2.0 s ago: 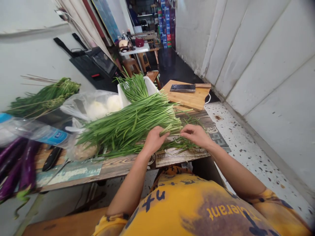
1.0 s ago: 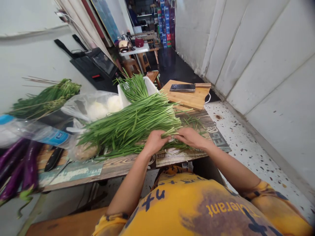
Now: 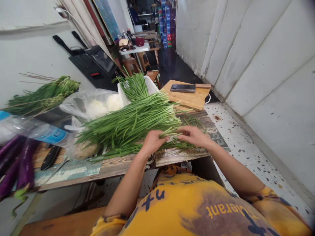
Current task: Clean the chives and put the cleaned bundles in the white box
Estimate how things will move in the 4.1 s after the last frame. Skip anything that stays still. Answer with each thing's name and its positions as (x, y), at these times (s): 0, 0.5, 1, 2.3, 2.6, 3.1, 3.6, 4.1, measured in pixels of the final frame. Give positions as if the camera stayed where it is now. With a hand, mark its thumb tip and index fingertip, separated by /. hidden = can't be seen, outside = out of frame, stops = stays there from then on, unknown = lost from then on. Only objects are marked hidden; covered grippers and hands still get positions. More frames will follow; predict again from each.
left hand: (168, 138)/(168, 137) (167, 136)/(166, 135) (162, 129)/(163, 130) (173, 138)/(174, 139) (171, 135)/(171, 136) (172, 137)/(172, 138) (170, 135)/(171, 135) (166, 129)/(166, 129)
right hand: (179, 136)/(178, 135) (178, 132)/(188, 140) (179, 132)/(178, 133) (175, 138)/(176, 140) (183, 134)/(183, 137) (177, 135)/(177, 134) (182, 123)/(183, 129) (182, 130)/(183, 131)

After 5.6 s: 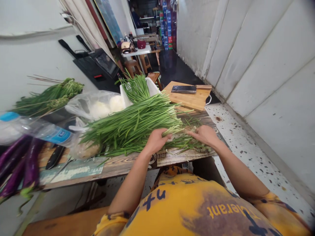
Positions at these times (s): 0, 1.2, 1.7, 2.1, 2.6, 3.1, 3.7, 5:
left hand: (171, 135)/(171, 135) (172, 136)/(172, 139) (171, 135)/(172, 136) (170, 133)/(170, 134) (167, 130)/(167, 129) (170, 135)/(171, 135) (166, 129)/(167, 127) (170, 136)/(170, 135)
right hand: (191, 131)/(197, 137) (176, 138)/(178, 140) (185, 133)/(179, 132) (185, 123)/(185, 133) (178, 131)/(180, 134) (177, 134)/(180, 137) (177, 134)/(177, 136) (183, 133)/(181, 127)

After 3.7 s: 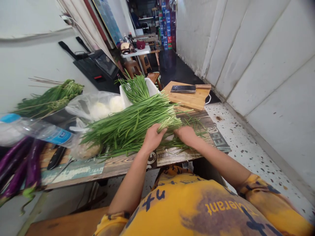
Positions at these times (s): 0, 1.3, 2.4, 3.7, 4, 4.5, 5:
left hand: (166, 128)/(167, 127) (170, 135)/(170, 134) (170, 134)/(170, 132) (172, 138)/(173, 138) (165, 127)/(164, 127) (167, 129)/(167, 130) (169, 132)/(171, 130)
right hand: (177, 133)/(177, 135) (183, 132)/(180, 127) (184, 124)/(185, 129) (177, 137)/(180, 140) (180, 133)/(180, 134) (179, 129)/(180, 130) (181, 131)/(180, 131)

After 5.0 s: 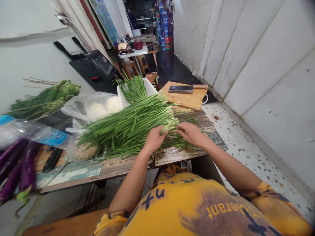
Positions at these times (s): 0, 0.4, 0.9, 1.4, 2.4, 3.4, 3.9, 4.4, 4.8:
right hand: (178, 131)/(177, 131) (170, 135)/(170, 136) (168, 136)/(167, 135) (184, 132)/(184, 134) (174, 127)/(175, 131) (175, 130)/(177, 131) (178, 130)/(178, 131) (172, 134)/(174, 137) (180, 122)/(183, 126)

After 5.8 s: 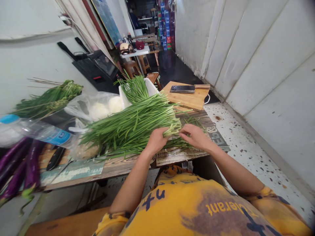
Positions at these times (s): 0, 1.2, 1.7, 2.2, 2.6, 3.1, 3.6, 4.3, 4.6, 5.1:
left hand: (171, 135)/(174, 131) (170, 131)/(171, 129) (170, 132)/(170, 130) (171, 132)/(171, 131) (171, 132)/(170, 132) (171, 133)/(170, 133) (171, 133)/(169, 134) (170, 135)/(172, 134) (170, 137)/(171, 139) (170, 134)/(170, 133)
right hand: (180, 134)/(181, 136) (179, 130)/(179, 130) (183, 121)/(186, 125) (174, 131)/(173, 132) (183, 123)/(184, 125) (188, 118)/(192, 129) (181, 124)/(182, 130) (176, 135)/(179, 136) (181, 134)/(185, 140) (180, 131)/(181, 132)

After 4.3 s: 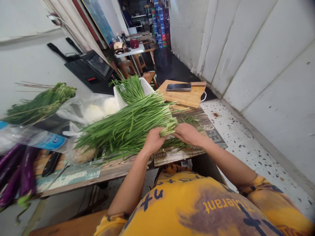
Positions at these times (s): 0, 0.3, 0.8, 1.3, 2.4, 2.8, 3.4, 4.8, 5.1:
left hand: (167, 134)/(169, 133) (168, 136)/(168, 138) (167, 134)/(168, 133) (166, 133)/(167, 130) (163, 127)/(163, 126) (166, 131)/(167, 130) (164, 130)/(165, 129) (164, 130)/(165, 130) (164, 128)/(163, 124)
right hand: (174, 135)/(176, 135) (178, 133)/(182, 139) (177, 130)/(178, 131) (174, 126)/(178, 132) (173, 128)/(175, 130) (176, 126)/(178, 131) (184, 125)/(187, 131) (182, 123)/(186, 130) (178, 124)/(181, 125)

